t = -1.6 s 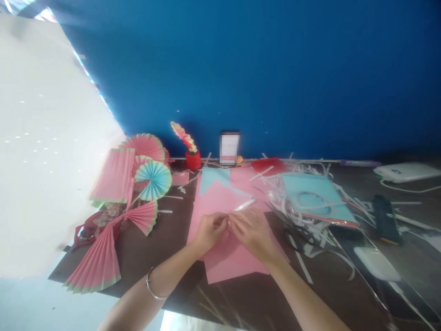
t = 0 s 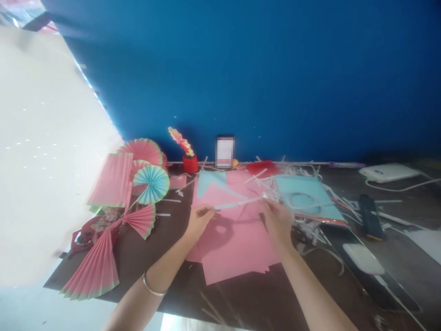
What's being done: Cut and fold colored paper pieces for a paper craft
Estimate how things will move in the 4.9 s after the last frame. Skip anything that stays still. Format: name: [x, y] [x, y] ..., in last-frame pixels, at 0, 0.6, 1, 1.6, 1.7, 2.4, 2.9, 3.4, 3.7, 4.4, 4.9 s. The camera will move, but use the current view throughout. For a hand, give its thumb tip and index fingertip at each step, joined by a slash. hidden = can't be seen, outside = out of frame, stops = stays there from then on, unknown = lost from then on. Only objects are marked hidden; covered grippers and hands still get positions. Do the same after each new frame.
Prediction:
small pink paper sheet with blue edging: [222, 200] [222, 200] [222, 200] [226, 201] [225, 201] [237, 214] [230, 214] [241, 225] [237, 222] [229, 221] [228, 222]
light blue paper strip: [229, 205] [212, 201] [219, 212] [273, 216] [275, 221] [272, 204] [257, 224] [251, 212] [215, 208] [211, 205] [211, 206]
white tape backing strip: [256, 200] [294, 209] hidden hidden hidden hidden hidden hidden hidden hidden hidden
left hand: [215, 209]/[216, 213] [196, 201]/[195, 204] [210, 212]/[208, 218] [241, 223]/[244, 213] [241, 215]/[246, 206] [208, 223]/[215, 220] [217, 201]/[210, 201] [228, 233]/[224, 218] [235, 238]/[224, 216] stops
right hand: [262, 201]/[258, 202] [308, 201]/[310, 196] [229, 222]/[225, 216] [274, 198]/[276, 203] [273, 198]/[275, 204] [283, 201]/[286, 207] [249, 200]/[251, 205] [222, 204]/[224, 204] [213, 207]/[218, 209] [210, 204]/[217, 206] [211, 205]/[217, 206]

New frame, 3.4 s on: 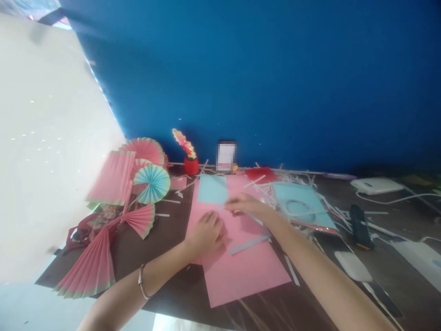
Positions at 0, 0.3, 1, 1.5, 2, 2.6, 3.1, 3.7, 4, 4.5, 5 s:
small pink paper sheet with blue edging: [240, 229] [237, 226] [229, 225] [229, 226] [228, 225] [228, 225] [229, 225] [229, 225] [230, 223] stops
light blue paper strip: [251, 216] [215, 211] [211, 208] [210, 209] [209, 209] [210, 209] [210, 209] [210, 209] [211, 208] [213, 208] [214, 206]
left hand: [227, 236]/[223, 221] [234, 241]/[223, 219] stops
right hand: [224, 207]/[224, 208] [213, 210]/[217, 212] [210, 207]/[216, 209] [210, 208]/[217, 209] [212, 207]/[216, 208] [212, 208]/[217, 207] [210, 209]/[217, 207] [211, 207]/[217, 206] [213, 207]/[219, 206] [215, 205]/[219, 206] [220, 203]/[222, 204]

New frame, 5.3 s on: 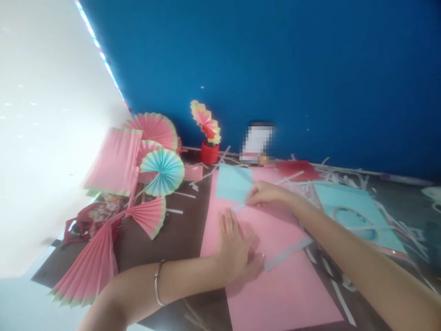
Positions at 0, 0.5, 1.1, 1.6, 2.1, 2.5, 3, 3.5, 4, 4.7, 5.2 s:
small pink paper sheet with blue edging: [265, 233] [279, 245] [280, 242] [276, 217] [266, 215] [256, 207] [247, 201] [245, 200] [243, 197] [246, 205] [233, 198]
light blue paper strip: [238, 207] [251, 227] [252, 227] [252, 244] [250, 240] [247, 231] [245, 229] [247, 231] [246, 231] [242, 229] [238, 222]
left hand: [263, 256]/[250, 224] [283, 299]/[269, 250] [280, 297]/[266, 248] [252, 220]/[243, 206] [250, 222]/[248, 220] [244, 211]/[241, 212] [236, 204]/[234, 202] [234, 202]/[232, 201] [230, 199]/[228, 195] [241, 261]/[248, 231] [241, 261]/[245, 228]
right hand: [246, 204]/[249, 205] [254, 217]/[255, 218] [255, 220]/[255, 223] [261, 234]/[252, 237] [261, 242]/[254, 244] [262, 242]/[254, 241] [263, 243]/[255, 244] [265, 247]/[259, 251] [265, 250]/[260, 254] [257, 226]/[254, 234] [241, 211]/[241, 216]

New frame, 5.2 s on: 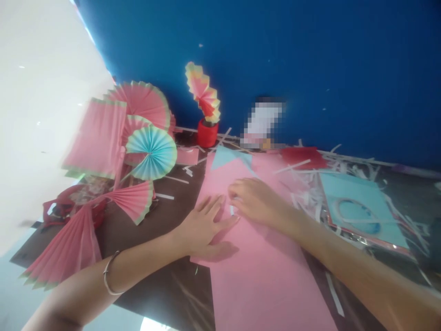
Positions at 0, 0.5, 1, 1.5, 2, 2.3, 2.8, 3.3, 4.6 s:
small pink paper sheet with blue edging: [229, 184] [231, 195] [232, 197] [232, 199] [233, 199] [233, 198] [237, 193] [238, 193] hidden
light blue paper strip: [232, 210] [228, 206] [227, 207] [227, 206] [227, 206] [230, 210] [225, 201] stops
right hand: [236, 199]/[236, 204] [229, 194]/[228, 196] [226, 194]/[226, 197] [227, 193]/[227, 196] [226, 194]/[227, 197] [226, 194]/[227, 196] [223, 188]/[222, 190] [222, 187]/[223, 189] [226, 190]/[227, 191]

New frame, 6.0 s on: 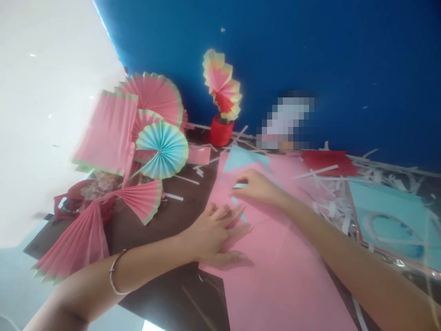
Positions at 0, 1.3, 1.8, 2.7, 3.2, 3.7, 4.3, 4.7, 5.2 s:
small pink paper sheet with blue edging: [256, 202] [256, 202] [255, 198] [255, 196] [255, 196] [255, 195] [255, 194] [267, 209] [278, 245]
light blue paper strip: [238, 207] [240, 212] [233, 198] [234, 198] [234, 198] [234, 198] [235, 202] [234, 180] [285, 205]
left hand: [247, 265]/[253, 225] [244, 264]/[251, 224] [245, 265]/[252, 225] [243, 262]/[253, 226] [242, 262]/[252, 226] [241, 261]/[252, 226] [241, 260]/[253, 228] [223, 202]/[227, 209] [253, 201]/[246, 202]
right hand: [233, 191]/[236, 195] [233, 191]/[233, 194] [230, 183]/[233, 188] [229, 184]/[230, 185] [228, 184]/[229, 185] [225, 183]/[229, 181] [225, 171]/[228, 170] [257, 165]/[261, 171] [314, 218]/[309, 207]

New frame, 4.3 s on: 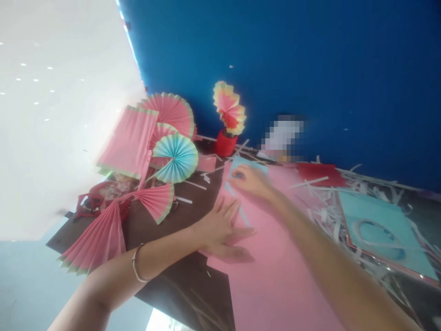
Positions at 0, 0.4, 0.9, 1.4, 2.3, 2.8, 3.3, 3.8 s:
small pink paper sheet with blue edging: [256, 199] [267, 211] [277, 243] [274, 255] [267, 259] [270, 250] [268, 238] [272, 199]
light blue paper strip: [239, 206] [239, 186] [282, 208] [269, 214] [269, 216] [276, 215] [277, 204] [279, 169]
left hand: [245, 256]/[255, 229] [230, 204]/[232, 211] [256, 204]/[249, 206] [261, 213]/[256, 214] [261, 215]/[258, 217] [261, 210]/[258, 211] [255, 199]/[254, 201] [249, 195]/[236, 172]
right hand: [229, 178]/[232, 177] [258, 174]/[262, 179] [306, 218]/[302, 210] [286, 222]/[280, 225] [281, 223]/[279, 222] [296, 220]/[289, 216] [309, 217]/[299, 216] [294, 225]/[287, 217]

